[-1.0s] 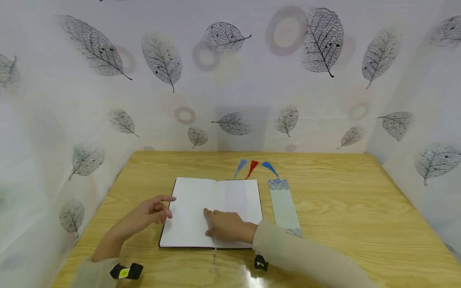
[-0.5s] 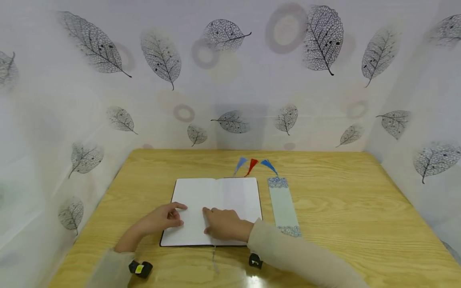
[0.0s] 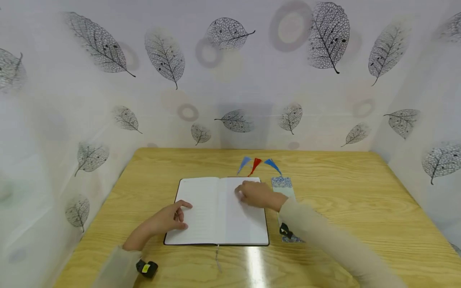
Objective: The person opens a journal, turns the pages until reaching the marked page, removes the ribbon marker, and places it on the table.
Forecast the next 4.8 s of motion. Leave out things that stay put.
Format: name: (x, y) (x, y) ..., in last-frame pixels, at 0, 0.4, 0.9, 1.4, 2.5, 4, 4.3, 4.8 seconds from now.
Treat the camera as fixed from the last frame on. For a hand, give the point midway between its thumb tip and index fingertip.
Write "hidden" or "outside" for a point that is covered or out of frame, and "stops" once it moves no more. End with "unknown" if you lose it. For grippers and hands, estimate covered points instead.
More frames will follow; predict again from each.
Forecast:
left hand: (189, 218) (189, 218) (190, 217) (189, 217) (168, 215) (189, 216) stops
right hand: (236, 197) (254, 182) (252, 183) (251, 180) (212, 213) (216, 205) (234, 188) (239, 187)

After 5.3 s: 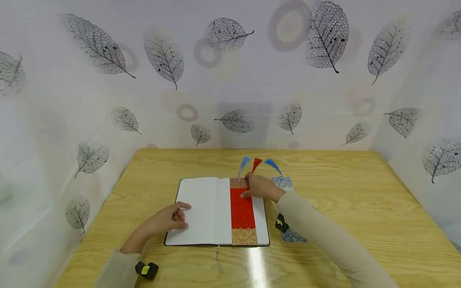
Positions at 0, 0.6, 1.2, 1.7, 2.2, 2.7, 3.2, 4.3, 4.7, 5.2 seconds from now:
red bookmark with light blue tassel: (242, 210) (244, 212) (243, 211) (241, 208) (242, 210) (242, 210) (243, 206) (307, 192) (314, 205) (313, 209)
right hand: (242, 188) (242, 188) (241, 187) (240, 185) (240, 185) (245, 182) (251, 175) (315, 167) (315, 177) (310, 185)

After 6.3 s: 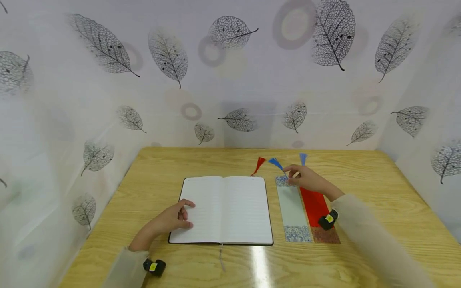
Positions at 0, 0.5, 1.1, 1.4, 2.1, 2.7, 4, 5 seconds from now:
right hand: (285, 176) (260, 180) (256, 182) (256, 183) (256, 183) (254, 183) (257, 185) (258, 184)

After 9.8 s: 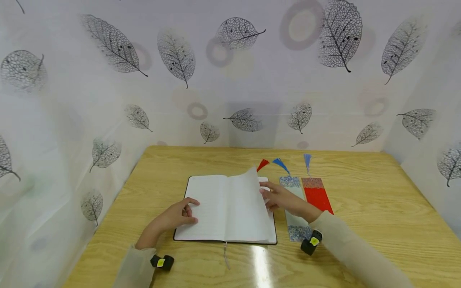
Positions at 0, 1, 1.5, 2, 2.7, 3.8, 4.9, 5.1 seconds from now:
left hand: (197, 213) (180, 194) (199, 205) (203, 216) stops
right hand: (259, 188) (220, 215) (218, 217) (231, 199) (260, 181) (265, 183) (266, 190) (264, 192)

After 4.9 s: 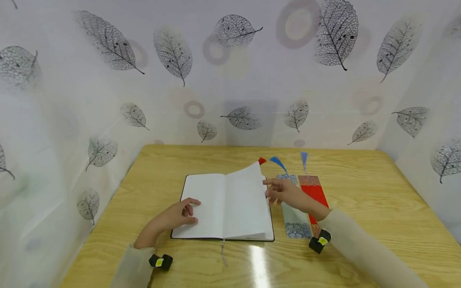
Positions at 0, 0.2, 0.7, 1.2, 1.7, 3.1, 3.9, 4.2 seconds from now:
left hand: (199, 213) (198, 213) (186, 206) (178, 193) (184, 198) (196, 212) stops
right hand: (263, 188) (261, 190) (236, 201) (217, 217) (216, 219) (256, 179) (260, 179) (262, 182)

